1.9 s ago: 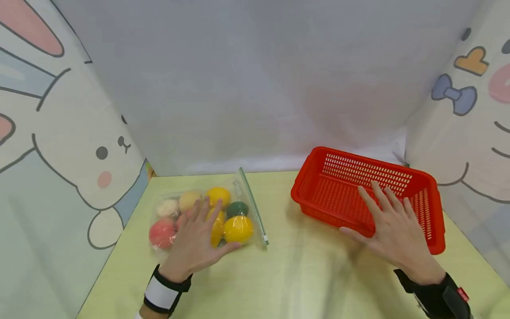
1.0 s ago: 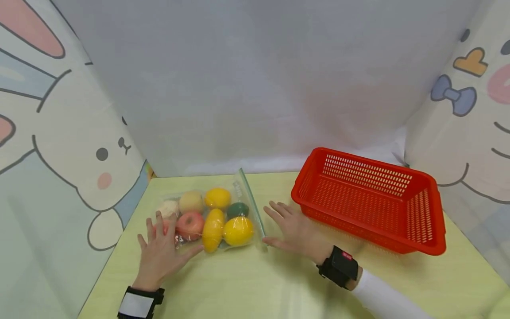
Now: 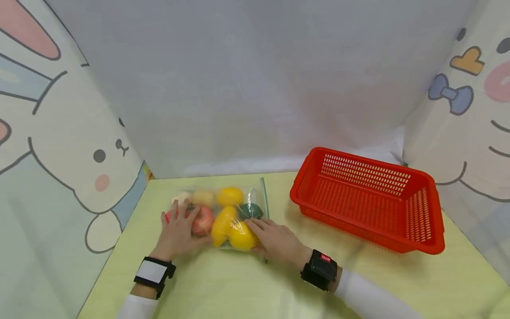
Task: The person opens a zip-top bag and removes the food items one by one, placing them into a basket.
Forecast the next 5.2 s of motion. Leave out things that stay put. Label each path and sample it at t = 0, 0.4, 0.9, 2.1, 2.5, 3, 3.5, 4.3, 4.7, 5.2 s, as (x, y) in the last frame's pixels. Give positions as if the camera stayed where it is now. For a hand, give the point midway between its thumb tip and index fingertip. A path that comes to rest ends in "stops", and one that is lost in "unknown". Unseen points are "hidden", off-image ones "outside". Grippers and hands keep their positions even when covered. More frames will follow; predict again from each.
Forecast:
clear zip-top bag: (220, 216) (230, 219) (229, 220) (241, 218) (252, 218) (253, 219) (253, 220) (254, 214) (256, 207) (257, 210)
round yellow orange: (242, 236) (243, 241) (246, 242) (233, 244) (233, 243) (230, 243) (230, 243) (232, 234) (232, 221) (235, 210)
dark green avocado: (251, 212) (261, 217) (257, 216) (258, 232) (259, 241) (257, 241) (258, 241) (258, 234) (261, 222) (265, 216)
long yellow mango: (224, 225) (233, 221) (233, 220) (236, 220) (244, 220) (242, 220) (242, 220) (244, 216) (250, 213) hidden
round yellow orange: (230, 198) (244, 198) (243, 197) (259, 205) (271, 214) (272, 217) (273, 216) (274, 217) (278, 215) (283, 218)
left hand: (210, 222) (219, 213) (224, 217) (236, 208) (246, 206) (229, 228) (221, 264) (214, 249) (215, 230) (219, 210)
right hand: (252, 235) (253, 242) (251, 214) (267, 229) (273, 241) (293, 241) (297, 255) (302, 239) (314, 222) (319, 209)

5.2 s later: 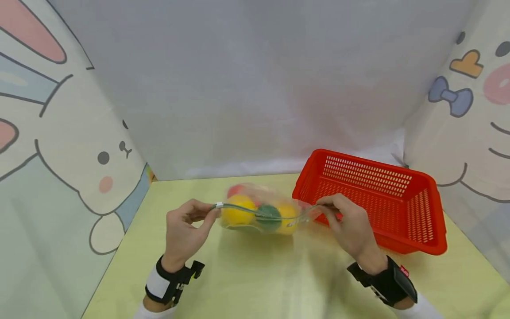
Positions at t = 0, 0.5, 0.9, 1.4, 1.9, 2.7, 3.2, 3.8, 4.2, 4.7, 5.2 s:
clear zip-top bag: (260, 211) (256, 210) (257, 209) (258, 209) (255, 212) (259, 214) (259, 214) (261, 214) (261, 215) (263, 214) (267, 223)
round yellow orange: (238, 211) (242, 215) (237, 223) (239, 223) (242, 219) (242, 214) (242, 214) (238, 214) (237, 216) (238, 220) (251, 244)
dark green avocado: (268, 217) (269, 226) hidden hidden hidden (269, 225) (270, 219) (267, 219) (266, 219) (268, 217) (275, 231)
round yellow orange: (286, 219) (289, 228) (292, 224) (293, 224) (289, 229) (282, 237) (284, 232) (285, 229) (285, 228) (287, 224) (291, 221)
left hand: (223, 210) (231, 211) (234, 210) (234, 211) (234, 212) (229, 210) (228, 209) (223, 211) (219, 215) (221, 220) (237, 242)
right hand: (321, 209) (275, 225) (237, 211) (239, 213) (250, 216) (276, 217) (289, 217) (308, 218) (322, 215) (328, 210) (323, 211)

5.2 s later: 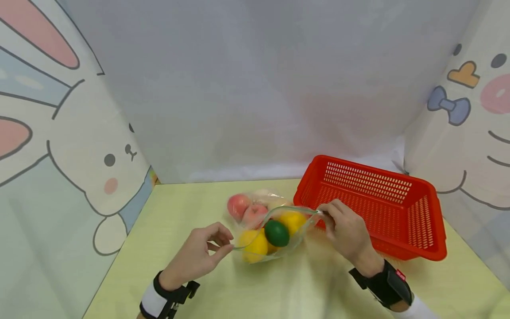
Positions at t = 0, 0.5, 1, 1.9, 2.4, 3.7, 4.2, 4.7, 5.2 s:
round yellow orange: (253, 245) (261, 265) (261, 265) (265, 257) (272, 254) (278, 256) (314, 197) (324, 180) (324, 181)
dark green avocado: (277, 233) (278, 240) (278, 240) (283, 240) hidden hidden (282, 255) stops
round yellow orange: (292, 223) (293, 223) (293, 223) (295, 228) (283, 229) stops
left hand: (239, 243) (269, 242) (267, 248) (266, 222) (270, 216) (264, 215) stops
right hand: (324, 214) (322, 216) (323, 216) (322, 225) (277, 252) (277, 258) (315, 203) (325, 182) (323, 182)

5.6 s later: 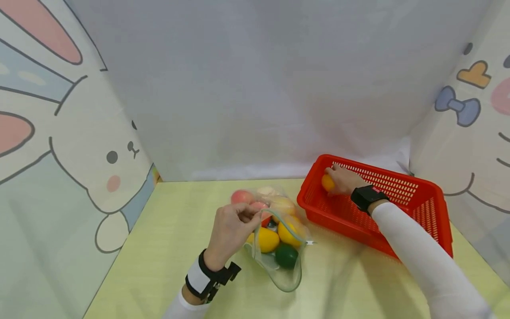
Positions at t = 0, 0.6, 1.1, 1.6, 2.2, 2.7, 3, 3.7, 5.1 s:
dark green avocado: (286, 256) (286, 256) (286, 256) hidden hidden (295, 244) (321, 202) (351, 184) (358, 192)
right hand: (329, 183) (316, 184) (289, 234) (284, 258) (286, 260) (296, 249) (320, 209) (350, 186) (318, 211)

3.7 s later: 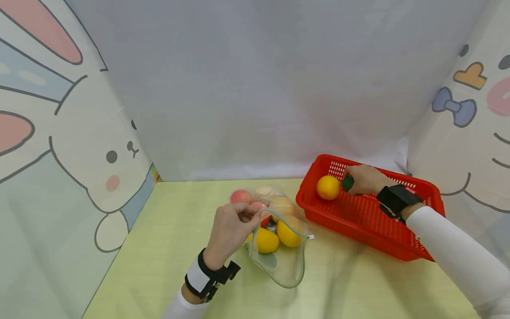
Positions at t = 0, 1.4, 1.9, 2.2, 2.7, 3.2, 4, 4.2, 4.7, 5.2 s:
dark green avocado: (349, 183) (356, 192) stops
long yellow mango: (265, 240) (265, 240) (265, 240) (258, 241) (258, 242) (257, 243) (308, 233) (323, 213) (361, 188) (380, 192)
right hand: (348, 186) (317, 210) (275, 254) (265, 244) (259, 236) (264, 245) (307, 234) (326, 217) (362, 191) (380, 192)

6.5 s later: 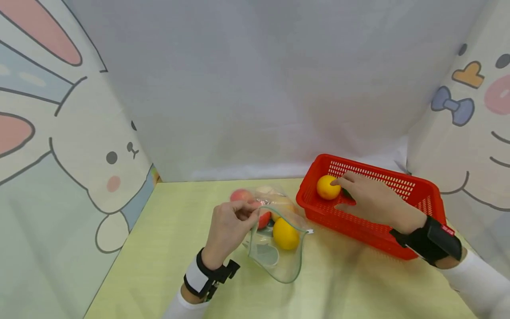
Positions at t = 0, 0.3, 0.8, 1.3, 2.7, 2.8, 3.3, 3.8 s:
round yellow orange: (286, 234) (286, 234) (286, 234) (284, 223) (314, 225) (320, 214) (326, 191) (322, 201)
right hand: (339, 200) (310, 223) (279, 248) (281, 228) (309, 227) (316, 217) (325, 193) (322, 202)

